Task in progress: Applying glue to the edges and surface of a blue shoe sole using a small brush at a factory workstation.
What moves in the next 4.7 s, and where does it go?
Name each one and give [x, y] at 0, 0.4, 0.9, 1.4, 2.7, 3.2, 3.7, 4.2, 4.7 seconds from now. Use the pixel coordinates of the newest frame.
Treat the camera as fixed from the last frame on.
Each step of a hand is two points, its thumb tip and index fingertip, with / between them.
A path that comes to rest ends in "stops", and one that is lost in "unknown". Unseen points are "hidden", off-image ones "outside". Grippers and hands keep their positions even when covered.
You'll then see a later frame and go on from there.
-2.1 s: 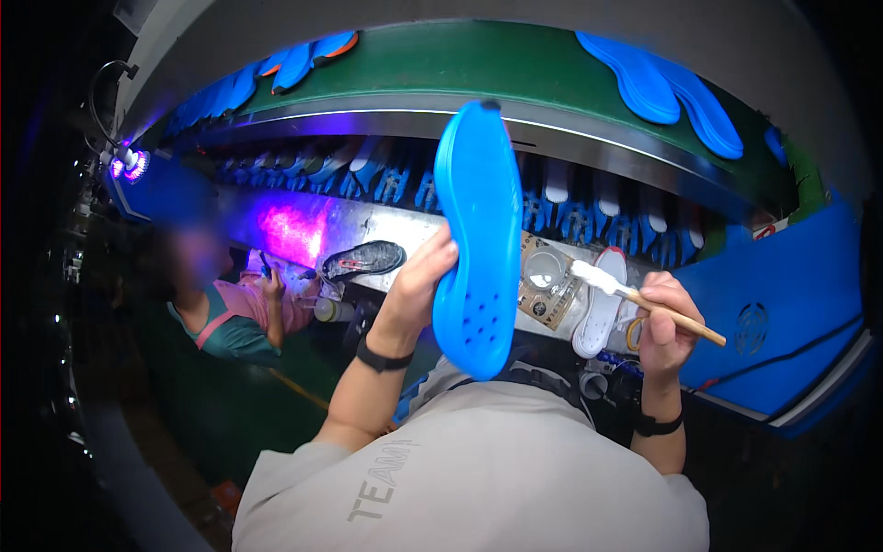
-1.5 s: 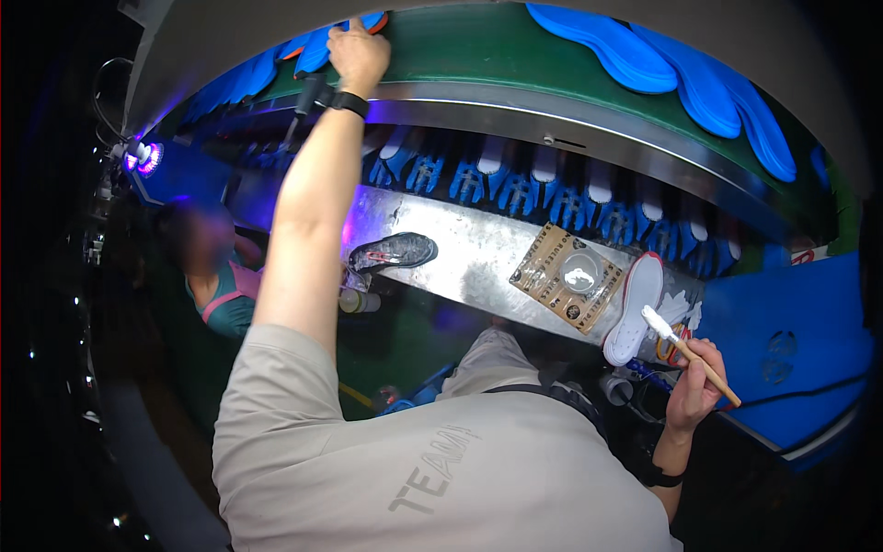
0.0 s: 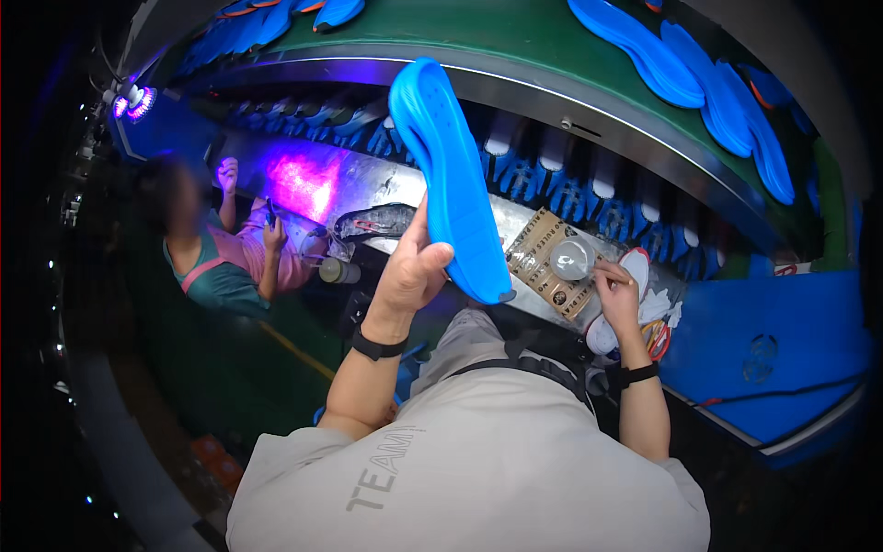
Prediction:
wooden-handled glue brush: [602, 272] [622, 258] [624, 291] [636, 299] [655, 307] [641, 309] [596, 269] [592, 260] [609, 265]
blue shoe sole: [453, 182] [506, 227] [530, 240] [542, 228] [524, 188] hidden hidden hidden hidden
blue shoe sole: [339, 12] [339, 12] [339, 12] [339, 12] [339, 12] [355, 1] [329, 23] [426, 286] [477, 274]
left hand: [449, 250]/[462, 187] [496, 308]/[501, 224] [510, 321]/[522, 238] [519, 321]/[531, 232] [454, 178]/[531, 183] [365, 7]/[330, 15] [276, 56]/[267, 76] [373, 219]/[409, 202] [459, 301]/[484, 253]
right hand: [601, 272]/[601, 264] [614, 261]/[612, 240] [615, 294]/[613, 278] [627, 305]/[624, 288] [658, 309]/[652, 296] [643, 312]/[637, 301] [596, 270]/[596, 265] [586, 263]/[586, 260] [601, 266]/[598, 257]

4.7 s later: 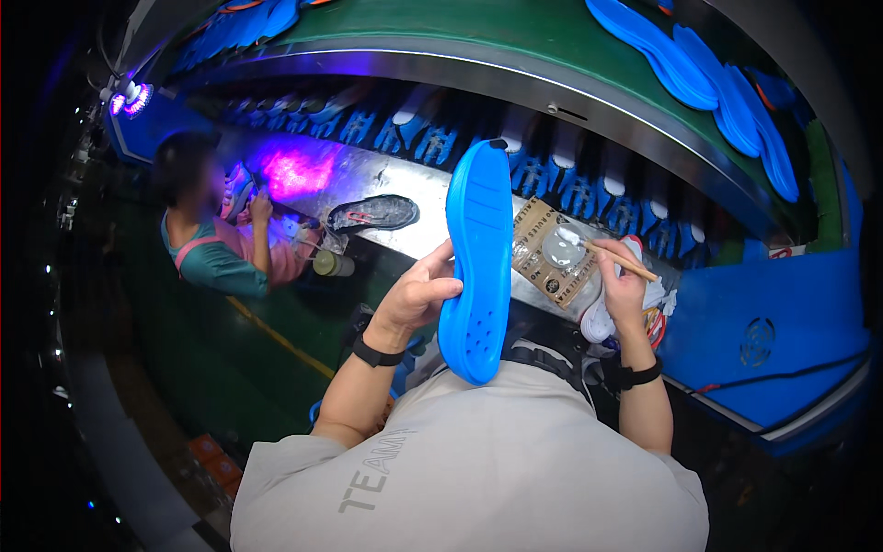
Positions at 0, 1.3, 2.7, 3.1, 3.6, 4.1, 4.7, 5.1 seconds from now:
wooden-handled glue brush: [608, 254] [599, 268] [656, 297] [622, 298] [574, 252] [576, 241] [591, 232] [523, 183]
blue shoe sole: [477, 259] [490, 258] outside stops
blue shoe sole: hidden hidden hidden hidden [356, 32] [351, 72] [405, 150] [405, 171]
left hand: [460, 286]/[484, 240] [469, 295]/[495, 229] [452, 3]/outside outside [349, 33]/[346, 30] [297, 84]/[348, 72] [359, 186]/[422, 140] [388, 235]/[406, 157]
right hand: [600, 255]/[597, 246] [592, 274]/[585, 261] [663, 310]/[656, 287] [619, 298]/[618, 288] [565, 247]/[566, 248] [574, 242]/[575, 239] [585, 231]/[582, 215] [513, 189]/[509, 167]

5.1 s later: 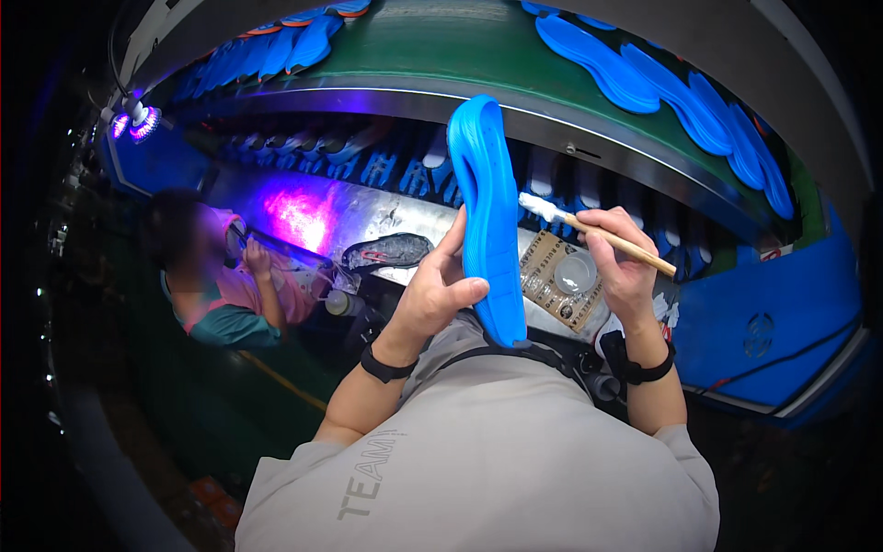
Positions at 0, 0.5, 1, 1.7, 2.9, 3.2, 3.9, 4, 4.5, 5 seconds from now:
wooden-handled glue brush: [596, 233] [590, 252] [593, 281] [592, 298] [609, 284] [598, 272] [605, 271] [600, 273] [604, 247] [598, 253]
blue shoe sole: [488, 221] [490, 220] [482, 210] [472, 200] hidden hidden hidden hidden hidden hidden
blue shoe sole: [312, 43] [312, 43] [312, 43] [312, 43] [300, 60] [294, 57] [441, 304] [456, 289] [488, 269] [495, 270]
left hand: [488, 285]/[477, 205] [484, 281]/[478, 203] [474, 278]/[474, 196] [474, 291]/[456, 188] [325, 52]/[310, 62] [280, 76]/[268, 84] [393, 233]/[434, 221] [420, 265]/[482, 247] [474, 294]/[492, 254] [478, 292]/[500, 252]
right hand: [587, 238]/[583, 219] [580, 253]/[574, 241] [585, 283]/[578, 273] [587, 303]/[576, 290] [608, 285]/[601, 278] [594, 272]/[593, 269] [597, 270]/[596, 268] [598, 274]/[597, 271] [600, 249]/[593, 236] [591, 256]/[584, 245]

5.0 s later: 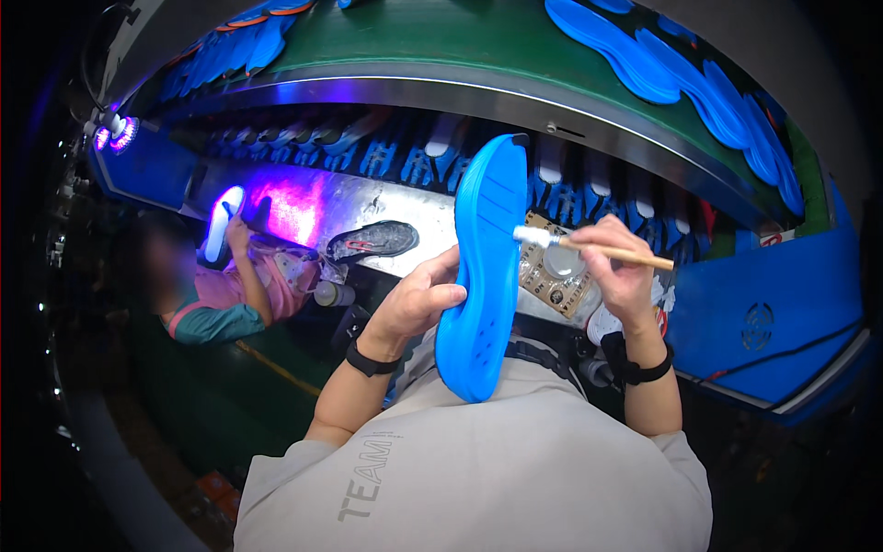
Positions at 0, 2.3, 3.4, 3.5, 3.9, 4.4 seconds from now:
wooden-handled glue brush: [593, 248] [638, 289] [599, 266] [595, 264] [588, 233] [579, 215]
blue shoe sole: hidden hidden [363, 111] [373, 124] [441, 193] [479, 213]
left hand: [462, 294]/[488, 246] [375, 20]/[373, 11] [322, 140]/[394, 110] [355, 167]/[401, 121] [435, 255]/[443, 187] [471, 283]/[481, 207]
right hand: [586, 252]/[578, 239] [636, 287]/[633, 278] [593, 261]/[590, 257] [590, 261]/[588, 257] [582, 236]/[575, 222] [567, 218]/[562, 205]

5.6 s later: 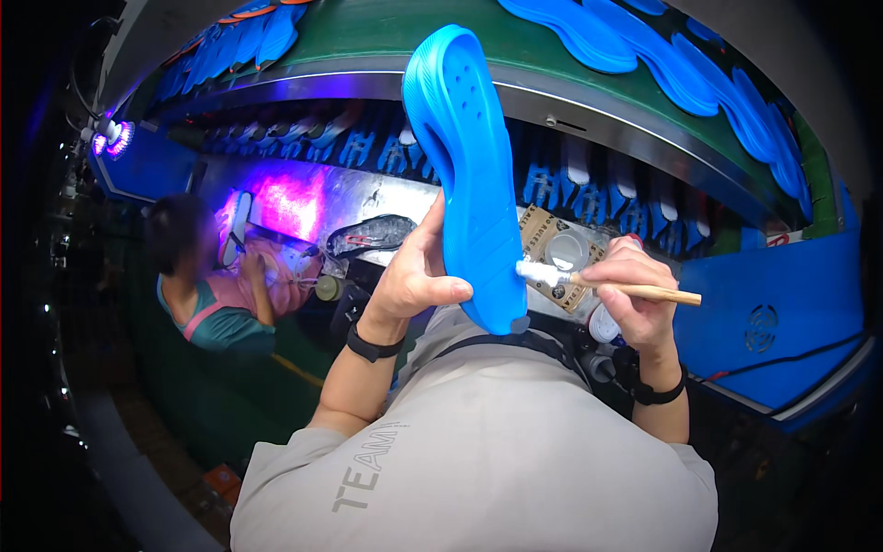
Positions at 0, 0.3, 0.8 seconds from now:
wooden-handled glue brush: [607, 284] [606, 276] [633, 262]
blue shoe sole: [472, 179] [454, 189] hidden
left hand: [472, 291]/[476, 183] [429, 246]/[473, 197] outside
right hand: [595, 292]/[587, 278] [604, 284]/[594, 267] [634, 266]/[627, 253]

